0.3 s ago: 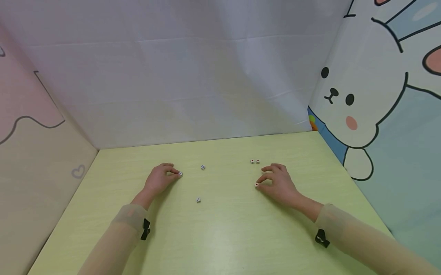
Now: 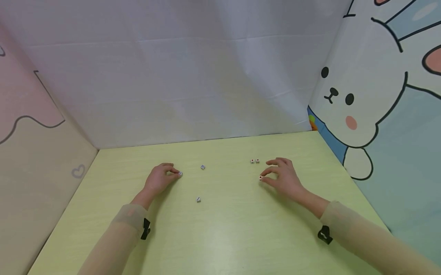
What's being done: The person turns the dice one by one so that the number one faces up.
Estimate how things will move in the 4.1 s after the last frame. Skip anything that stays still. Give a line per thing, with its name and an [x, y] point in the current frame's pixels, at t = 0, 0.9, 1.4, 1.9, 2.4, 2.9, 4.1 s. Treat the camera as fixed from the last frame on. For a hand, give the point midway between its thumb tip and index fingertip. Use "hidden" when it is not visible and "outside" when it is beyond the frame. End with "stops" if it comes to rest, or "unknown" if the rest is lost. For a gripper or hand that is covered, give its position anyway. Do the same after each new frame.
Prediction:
small white die: [261, 178] [268, 155] [267, 154] [264, 159] stops
right hand: [261, 179] [268, 156] [267, 154] [264, 159] [263, 159] [263, 160] [269, 149]

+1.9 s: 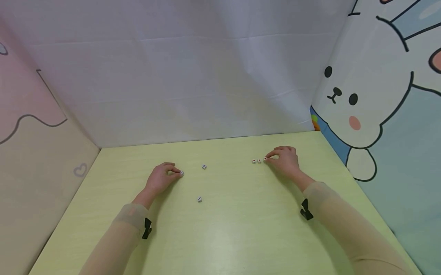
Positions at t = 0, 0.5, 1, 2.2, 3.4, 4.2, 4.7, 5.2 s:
right hand: [266, 159] [265, 160] [265, 160] [271, 149] [230, 174] [202, 199] [200, 199] [199, 200]

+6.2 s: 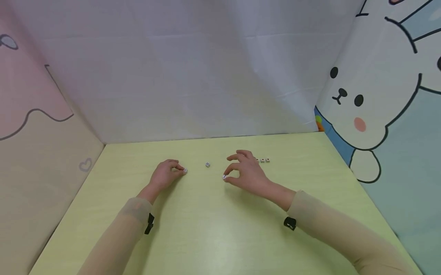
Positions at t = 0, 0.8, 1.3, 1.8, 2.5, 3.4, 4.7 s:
small white die: [225, 177] [259, 177] [258, 183] [257, 183] [258, 184] [258, 184] [256, 177]
right hand: [225, 179] [259, 179] [258, 184] [258, 185] [261, 180] [258, 185] [256, 177]

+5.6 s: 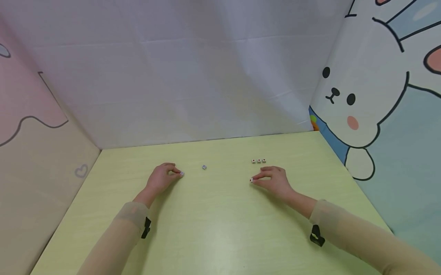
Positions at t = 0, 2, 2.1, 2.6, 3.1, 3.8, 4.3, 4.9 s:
small white die: [252, 180] [253, 185] [253, 185] [253, 186] [253, 185] [257, 181] [274, 166] [273, 157]
right hand: [253, 181] [254, 185] [253, 186] [253, 186] [254, 186] [258, 183] [275, 168] [274, 157]

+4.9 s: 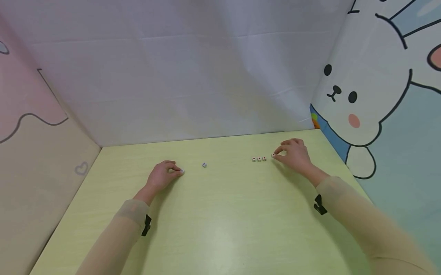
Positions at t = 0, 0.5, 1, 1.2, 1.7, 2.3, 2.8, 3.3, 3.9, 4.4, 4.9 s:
right hand: [274, 156] [271, 157] [270, 158] [270, 158] [274, 155] [275, 150] [258, 147] [228, 156] [209, 162] [205, 164] [204, 165]

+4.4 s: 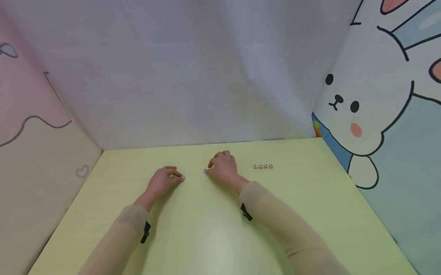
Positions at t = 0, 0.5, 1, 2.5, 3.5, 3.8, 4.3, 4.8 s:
small white die: [205, 170] [205, 171] [205, 170] [249, 188] [250, 192] stops
right hand: [206, 170] [205, 170] [205, 170] [251, 189] [252, 190] stops

